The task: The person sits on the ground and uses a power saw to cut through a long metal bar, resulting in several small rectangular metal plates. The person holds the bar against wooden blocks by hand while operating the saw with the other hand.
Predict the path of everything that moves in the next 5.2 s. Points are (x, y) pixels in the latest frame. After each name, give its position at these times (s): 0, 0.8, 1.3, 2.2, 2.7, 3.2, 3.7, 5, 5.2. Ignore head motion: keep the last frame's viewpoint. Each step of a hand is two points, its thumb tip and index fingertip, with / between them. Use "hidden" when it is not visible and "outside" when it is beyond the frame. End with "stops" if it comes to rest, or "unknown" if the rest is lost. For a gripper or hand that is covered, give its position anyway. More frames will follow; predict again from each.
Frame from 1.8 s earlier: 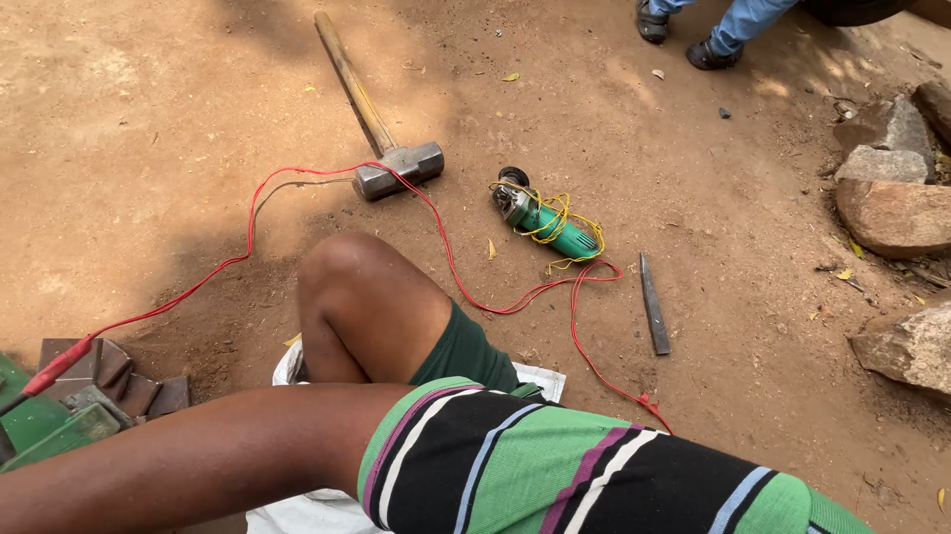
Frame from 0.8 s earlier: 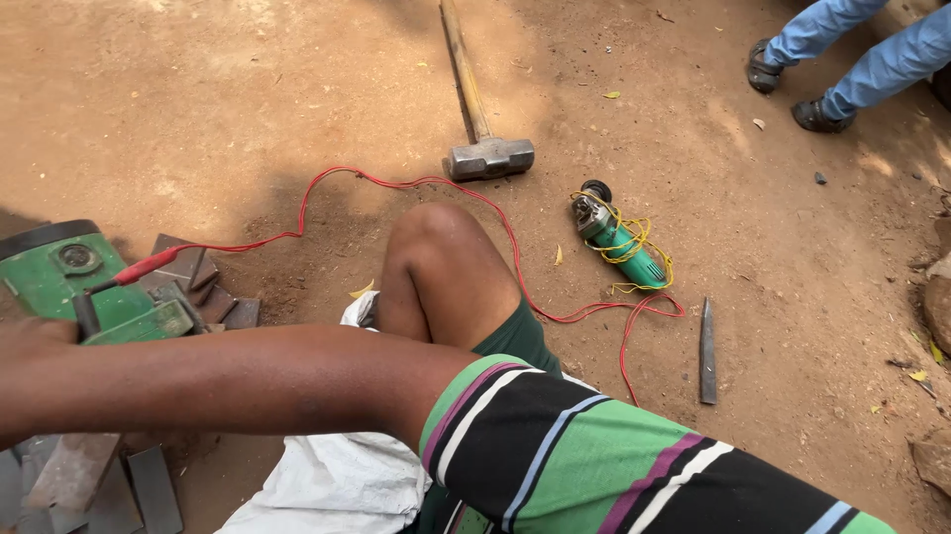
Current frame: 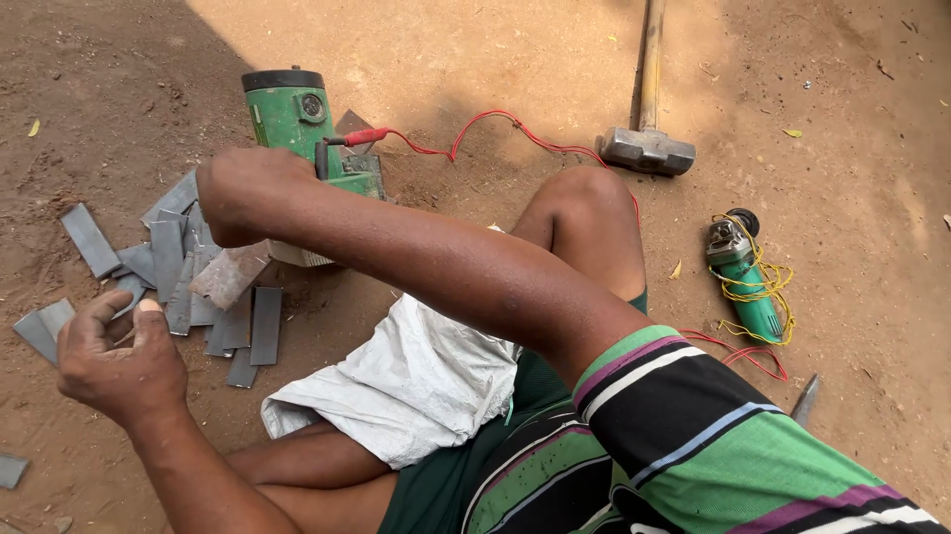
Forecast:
green power saw: (305, 156) (335, 162) (378, 181) (395, 174) (412, 174) (434, 127) (420, 106) (409, 98) (407, 100)
long flat metal bar: (238, 268) (238, 268) (238, 268) (238, 268) (255, 186) (245, 217) (247, 243) (232, 259) (228, 260)
left hand: (143, 323)/(130, 305) (155, 313)/(141, 307) (189, 294)/(167, 294) (278, 290)/(227, 235) (264, 282)/(249, 255) (262, 305)/(245, 280) (267, 320)/(249, 300) (278, 312)/(249, 286) (277, 312)/(248, 285)
right hand: (247, 218)/(240, 211) (303, 225)/(298, 209) (355, 242)/(356, 212) (389, 213)/(378, 187) (405, 203)/(393, 178) (427, 135)/(413, 130) (394, 122)/(382, 117) (381, 124)/(372, 123) (377, 127)/(363, 121)

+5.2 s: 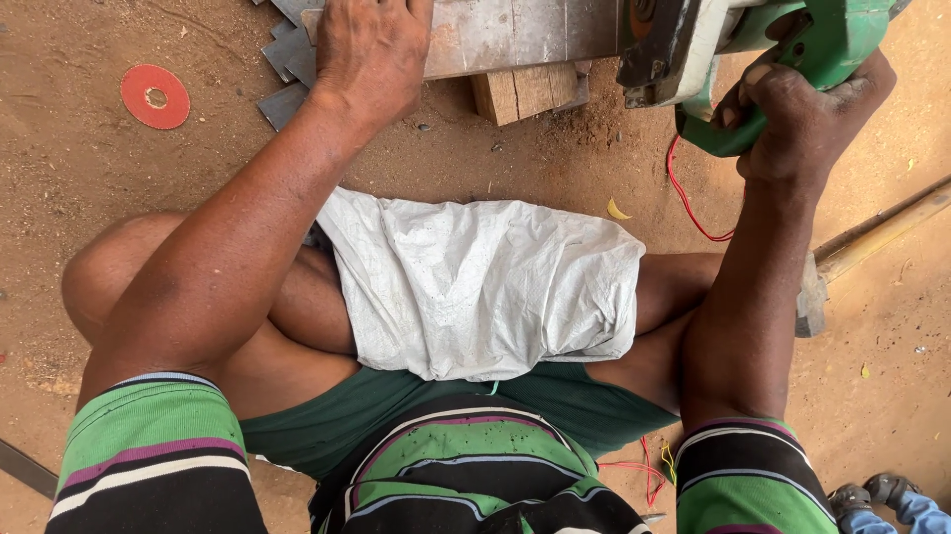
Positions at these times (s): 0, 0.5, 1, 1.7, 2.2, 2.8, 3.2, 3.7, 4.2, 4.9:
green power saw: (765, 37) (761, 24) (758, 25) (759, 20) (761, 29) (755, 49) (751, 54) (747, 44) (749, 25) outside
right hand: (769, 72)/(766, 42) (767, 62)/(764, 31) (762, 64)/(760, 30) (761, 64)/(753, 48) (766, 92)/(756, 76) (762, 114)/(756, 95) (767, 117)/(754, 101) (761, 104)/(755, 87) (765, 81)/(761, 62) (768, 52)/(762, 32)

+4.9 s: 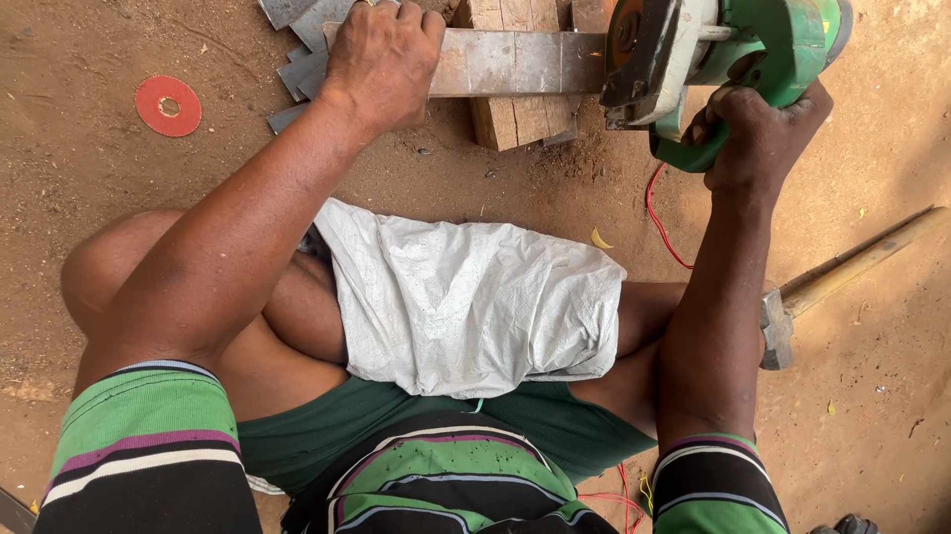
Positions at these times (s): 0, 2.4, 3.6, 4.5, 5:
green power saw: (725, 47) (730, 77) (739, 56) (737, 49) (734, 44)
left hand: (408, 75)/(411, 31) (409, 69)/(426, 9) (408, 70)/(425, 12) (409, 70)/(423, 23) (410, 70)/(423, 22)
right hand: (733, 96)/(728, 80) (743, 123)/(737, 109) (747, 95)/(744, 81) (740, 84)/(739, 66) (740, 76)/(738, 63)

